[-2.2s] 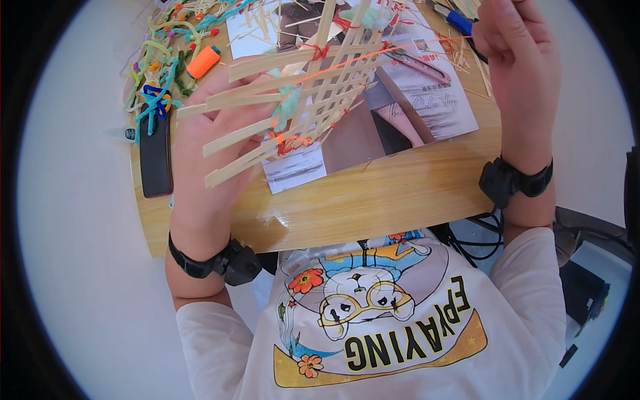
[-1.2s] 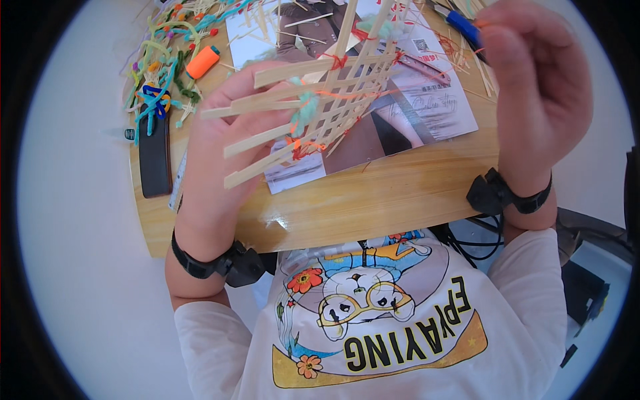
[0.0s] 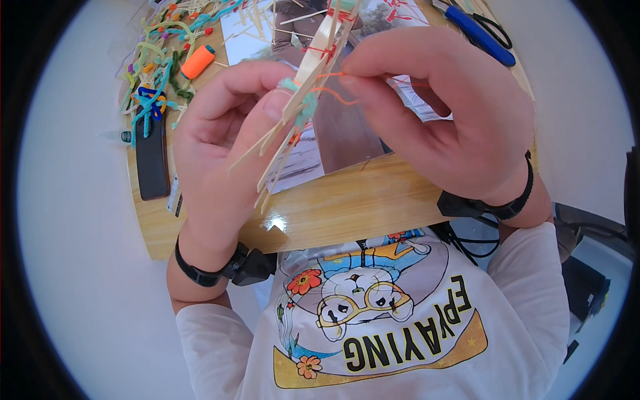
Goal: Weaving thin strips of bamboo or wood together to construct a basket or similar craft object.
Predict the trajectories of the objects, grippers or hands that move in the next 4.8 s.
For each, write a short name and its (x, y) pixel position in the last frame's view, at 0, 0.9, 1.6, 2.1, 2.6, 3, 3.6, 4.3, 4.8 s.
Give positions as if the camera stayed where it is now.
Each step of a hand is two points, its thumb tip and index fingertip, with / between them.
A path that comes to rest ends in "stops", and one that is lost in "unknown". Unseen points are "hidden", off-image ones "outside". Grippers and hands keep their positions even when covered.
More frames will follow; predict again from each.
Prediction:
woven bamboo lattice: (316, 65) (245, 44) (279, 55) (285, 75) (296, 85) (321, 96) (323, 101) (320, 120) (320, 120)
length of orange thread: (335, 88) (312, 74) (315, 83) (314, 94) (272, 99) (301, 97) (301, 94) (267, 85) (291, 61)
left hand: (280, 99)/(286, 70) (278, 101)/(275, 90) (285, 99)/(295, 84) (290, 99)/(291, 89) (212, 70)/(236, 58) (274, 86)/(270, 86) (273, 91)/(268, 108) (203, 56)/(225, 76) (250, 61)/(258, 67)
right hand: (373, 83)/(360, 65) (341, 74)/(314, 75) (320, 87)/(319, 92) (314, 87)/(329, 103) (333, 80)/(343, 101) (364, 91)/(372, 101) (368, 95)/(377, 94) (347, 83)/(346, 69) (325, 83)/(308, 107)

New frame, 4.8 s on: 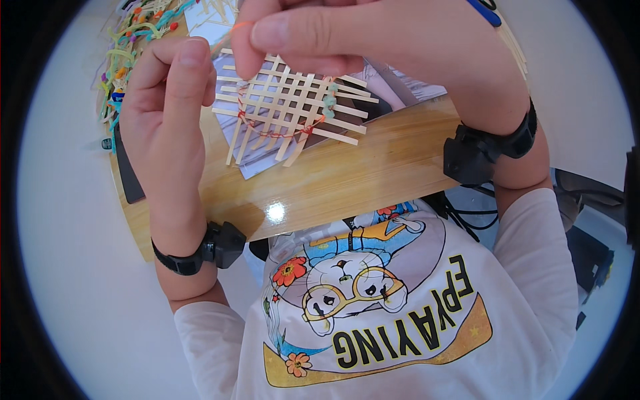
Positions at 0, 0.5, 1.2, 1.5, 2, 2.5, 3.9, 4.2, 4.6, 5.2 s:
woven bamboo lattice: (286, 94) (301, 85) (282, 65) (284, 63) (259, 35) (239, 30) (218, 22) (212, 20) (231, 21) (231, 16)
length of orange thread: (230, 34) (299, 36) (391, 56) (391, 70) (383, 80) (362, 111) (322, 86) (315, 99) (321, 114) (301, 88)
left hand: (193, 45)/(206, 49) (327, 110)/(306, 94) (302, 105)/(296, 100) (310, 97)/(297, 96) (284, 63)/(270, 66) (261, 57)/(252, 60) (244, 60)/(229, 61) (251, 54)/(236, 54) (262, 59)/(250, 59) (237, 59)/(230, 58)
right hand: (255, 45)/(249, 78) outside/(297, 12) (437, 42)/(416, 47) (429, 77)/(406, 77) (482, 109)/(473, 127) (433, 208)/(433, 208) (375, 137)/(369, 141) (363, 173)/(355, 172) (350, 192)/(342, 188) (346, 126)/(340, 126)

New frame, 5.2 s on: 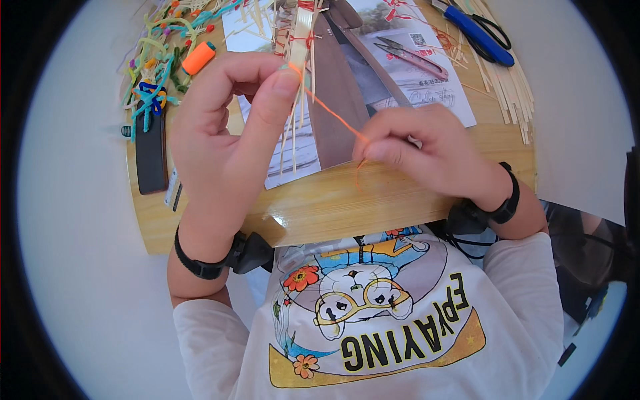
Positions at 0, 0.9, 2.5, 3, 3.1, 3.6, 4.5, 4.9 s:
woven bamboo lattice: (295, 45) (322, 64) (343, 107) (328, 104) (326, 80) (307, 43) (246, 32) (258, 34)
length of orange thread: (335, 115) (386, 72) (359, 116) (352, 119) (349, 111) (357, 112) (350, 107) (352, 119)
left hand: (289, 82)/(281, 79) (316, 105)/(307, 98) (345, 148)/(339, 136) (343, 142)/(340, 131) (345, 124)/(339, 113) (313, 80)/(310, 73) (268, 67)/(259, 53) (285, 75)/(277, 62)
right hand: (370, 154)/(363, 153) (439, 53)/(414, 65) (367, 92)/(371, 89) (347, 112)/(351, 107) (356, 112)/(358, 107) (380, 150)/(375, 137) (405, 143)/(403, 146) (394, 192)/(387, 174)

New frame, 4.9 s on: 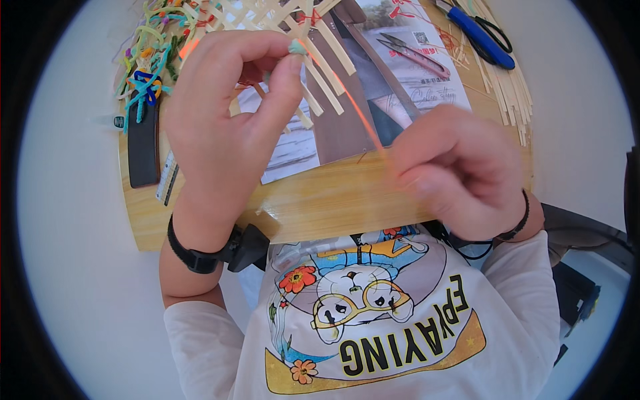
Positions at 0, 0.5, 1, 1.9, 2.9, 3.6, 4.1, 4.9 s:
woven bamboo lattice: (262, 20) (297, 26) (301, 31) (317, 44) (309, 42) (315, 39) (304, 39) (308, 46)
length of orange thread: (358, 110) (345, 129) (348, 131) (356, 113) (381, 118) (346, 97) (346, 132) (365, 138)
left hand: (288, 64)/(279, 50) (300, 68)/(293, 58) (304, 77)/(297, 63) (323, 91)/(317, 75) (315, 84)/(308, 69) (306, 75)/(305, 61) (313, 85)/(309, 71) (321, 91)/(317, 77)
right hand: (400, 189)/(394, 170) (373, 192)/(374, 181) (371, 197)/(368, 187) (361, 150)/(375, 141) (417, 172)/(429, 170) (364, 136)/(382, 138) (360, 184)/(382, 178) (381, 209)/(411, 203)

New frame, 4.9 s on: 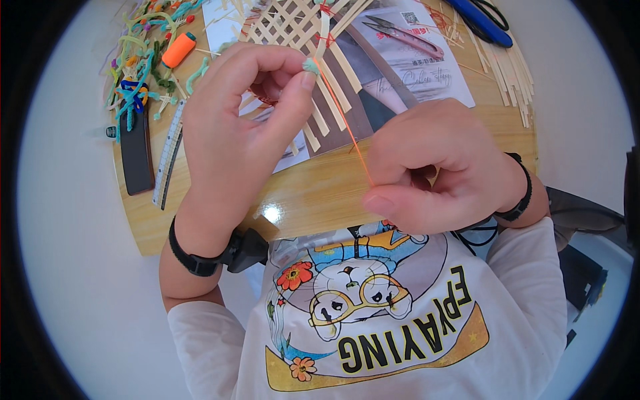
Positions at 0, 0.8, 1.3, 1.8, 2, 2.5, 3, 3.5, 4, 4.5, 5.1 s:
woven bamboo lattice: (282, 36) (286, 23) (275, 28) (277, 28) (273, 24) (291, 22) (274, 25) (269, 23) (287, 27) (259, 25) (243, 31)
length of orange thread: (348, 128) (332, 98) (336, 121) (332, 116) (339, 84) (364, 75) (352, 86) (339, 78) (339, 83) (335, 92) (321, 97)
left hand: (300, 82)/(294, 68) (286, 77)/(280, 67) (298, 82)/(298, 68) (289, 80)/(286, 65) (272, 66)/(268, 49) (286, 68)/(278, 55) (282, 77)/(277, 60) (291, 75)/(288, 61) (308, 80)/(291, 67) (288, 78)/(277, 71) (272, 73)/(260, 75)
right hand: (369, 204)/(402, 195) (364, 145)/(389, 142) (360, 174)/(387, 170) (367, 178)/(400, 172) (386, 145)/(416, 148) (450, 75)/(411, 110) (348, 128)/(336, 88) (353, 120)/(346, 110) (349, 121)/(350, 114) (348, 124)/(335, 80) (353, 118)/(341, 105)

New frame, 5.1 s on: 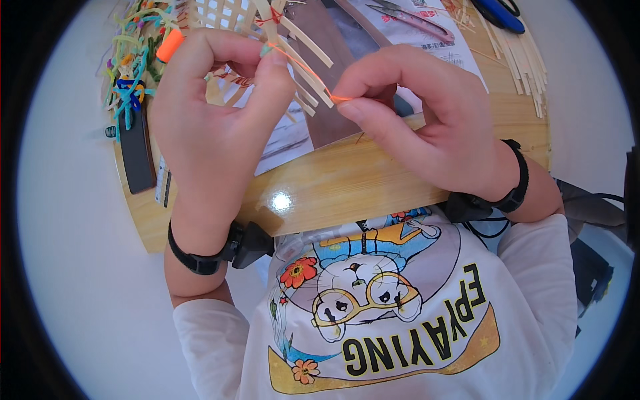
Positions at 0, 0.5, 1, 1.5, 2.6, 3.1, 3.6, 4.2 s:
woven bamboo lattice: (232, 20) (229, 20) (228, 27) (262, 27) (273, 24) (250, 21) (240, 20) (229, 13)
length of orange thread: (320, 85) (314, 72) (317, 74) (329, 64) (343, 60) (330, 59) (331, 76) (315, 70)
left hand: (266, 61)/(252, 65) (266, 62)/(251, 70) (252, 70)/(240, 76) (283, 69)/(272, 64) (286, 78)/(277, 77) (289, 72)/(272, 73) (282, 73)/(267, 73) (272, 64)/(253, 66)
right hand: (356, 108)/(343, 94) (360, 99)/(341, 93) (365, 96)/(346, 90) (343, 88)/(335, 85) (374, 83)/(341, 74) (352, 108)/(335, 86) (358, 101)/(331, 83) (361, 87)/(336, 73)

